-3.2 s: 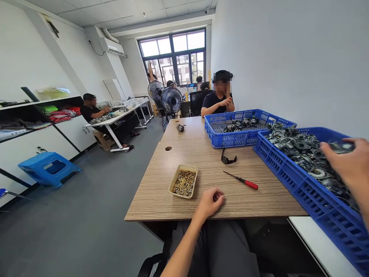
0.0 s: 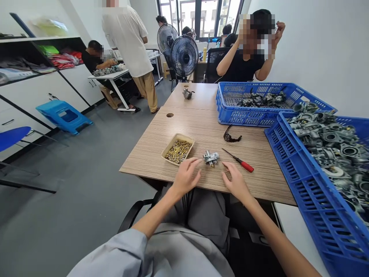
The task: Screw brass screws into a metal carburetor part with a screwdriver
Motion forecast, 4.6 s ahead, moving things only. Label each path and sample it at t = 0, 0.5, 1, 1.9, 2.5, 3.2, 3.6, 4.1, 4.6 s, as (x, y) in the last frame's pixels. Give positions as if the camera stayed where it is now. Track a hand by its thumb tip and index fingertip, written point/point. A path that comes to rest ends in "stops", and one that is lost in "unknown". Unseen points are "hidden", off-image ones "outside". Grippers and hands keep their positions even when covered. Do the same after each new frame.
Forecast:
left hand: (198, 167)/(200, 157) (173, 156)/(176, 156) (173, 150)/(175, 152) (173, 151)/(175, 154) (173, 153)/(176, 154) (174, 150)/(176, 151) (176, 148)/(178, 150) (176, 147)/(178, 147) (186, 148)/(186, 148)

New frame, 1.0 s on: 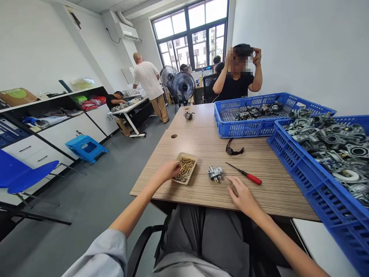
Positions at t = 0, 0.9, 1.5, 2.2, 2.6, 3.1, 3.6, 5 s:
small brass screw: hidden hidden hidden hidden hidden hidden (189, 162) (210, 169)
left hand: (179, 168)/(180, 170) (178, 170)/(181, 172) (179, 171)/(182, 172) (180, 168)/(182, 169) (181, 166)/(183, 168) (182, 165)/(183, 165) (190, 165)/(190, 165) (210, 170)/(212, 172)

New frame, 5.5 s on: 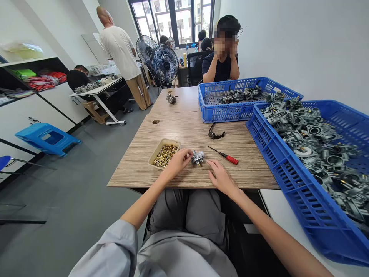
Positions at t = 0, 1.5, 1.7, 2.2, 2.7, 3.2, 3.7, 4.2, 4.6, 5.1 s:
red-handled screwdriver: (224, 155) (224, 155) (224, 155) (224, 155) (224, 155) (224, 155) (225, 154) (221, 156) (218, 160) (217, 162)
left hand: (192, 156)/(193, 157) (191, 155)/(194, 154) (193, 152)/(195, 154) (196, 153)/(197, 155) (196, 154)/(197, 155) (201, 160)/(200, 158) (197, 159)/(190, 148) (197, 160)/(193, 152) stops
right hand: (210, 170)/(204, 161) (210, 171)/(204, 160) (210, 171)/(204, 161) (210, 170)/(204, 160) (210, 171)/(204, 161) (212, 169)/(206, 160) (228, 158)/(229, 157) (227, 154)/(227, 160) (223, 157)/(224, 164) (221, 163)/(220, 158)

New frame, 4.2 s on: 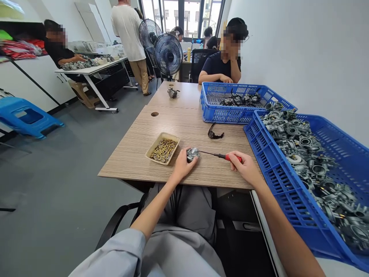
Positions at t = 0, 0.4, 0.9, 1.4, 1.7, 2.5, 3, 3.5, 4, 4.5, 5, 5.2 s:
red-handled screwdriver: (222, 156) (219, 160) (218, 161) (213, 162) (215, 170) stops
right hand: (229, 155)/(227, 161) (225, 157)/(224, 164) (222, 163)/(221, 158) (218, 167)/(218, 165) (220, 174)/(220, 172) (221, 178)/(223, 177) stops

